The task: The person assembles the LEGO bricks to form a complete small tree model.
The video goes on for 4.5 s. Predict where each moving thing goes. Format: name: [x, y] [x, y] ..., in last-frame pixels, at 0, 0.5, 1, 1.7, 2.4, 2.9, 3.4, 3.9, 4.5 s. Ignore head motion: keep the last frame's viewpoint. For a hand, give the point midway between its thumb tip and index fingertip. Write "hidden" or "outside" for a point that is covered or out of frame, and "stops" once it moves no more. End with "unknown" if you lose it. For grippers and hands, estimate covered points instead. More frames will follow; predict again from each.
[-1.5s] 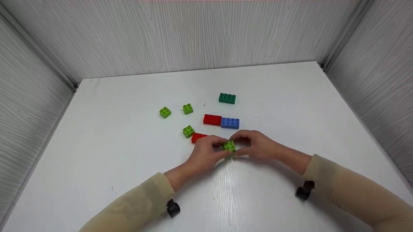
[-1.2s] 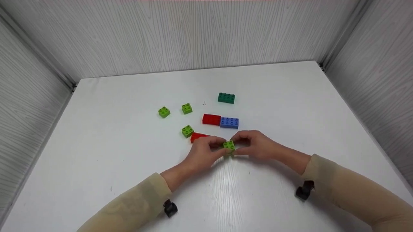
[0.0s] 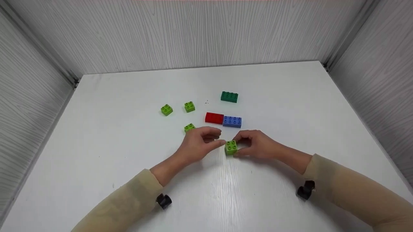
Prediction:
lime green square brick: [189, 128] [189, 128] [190, 129] [191, 128] [201, 121] [224, 134] [229, 140] stops
left hand: [220, 134] [189, 117] [189, 125] [191, 125] [200, 119] [222, 132] [229, 138] [231, 140] [227, 138]
right hand: [231, 147] [230, 147] [230, 147] [230, 146] [230, 145] [229, 145] [230, 145] [229, 144] [230, 138]

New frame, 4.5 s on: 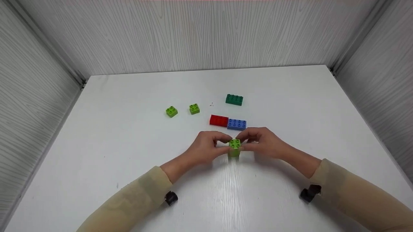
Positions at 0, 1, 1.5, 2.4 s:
left hand: [232, 141] [228, 138] [209, 134] unknown

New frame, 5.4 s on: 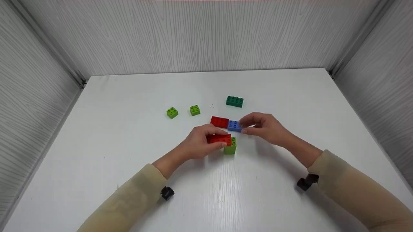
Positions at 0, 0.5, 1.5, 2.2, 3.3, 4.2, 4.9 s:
blue rectangular brick: [236, 126] [236, 126] [237, 125] [239, 126] [242, 133] [243, 138] [243, 139]
right hand: [238, 124] [240, 113] [231, 122] [232, 122] [235, 129] [232, 136] [232, 137]

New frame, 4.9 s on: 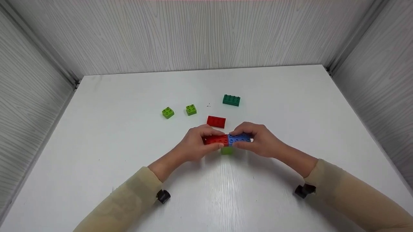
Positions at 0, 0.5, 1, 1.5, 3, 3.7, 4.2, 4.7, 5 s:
dark green rectangular brick: [231, 100] [231, 100] [231, 100] [231, 99] [241, 113] [236, 135] stops
right hand: [228, 137] [233, 123] [237, 89] [230, 95] [242, 110] [236, 131] stops

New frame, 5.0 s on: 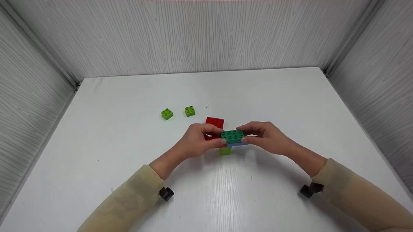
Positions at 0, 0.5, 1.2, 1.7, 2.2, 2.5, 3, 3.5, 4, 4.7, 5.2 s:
lime green square brick: [166, 114] [166, 114] [166, 114] [166, 114] [166, 114] [167, 113] [166, 113] [182, 115] [207, 128] [214, 136] [214, 138]
left hand: [223, 135] [223, 135] [205, 119] [166, 100] [164, 105] [166, 108] [166, 109] [182, 111] [207, 125] [215, 134] [216, 134]

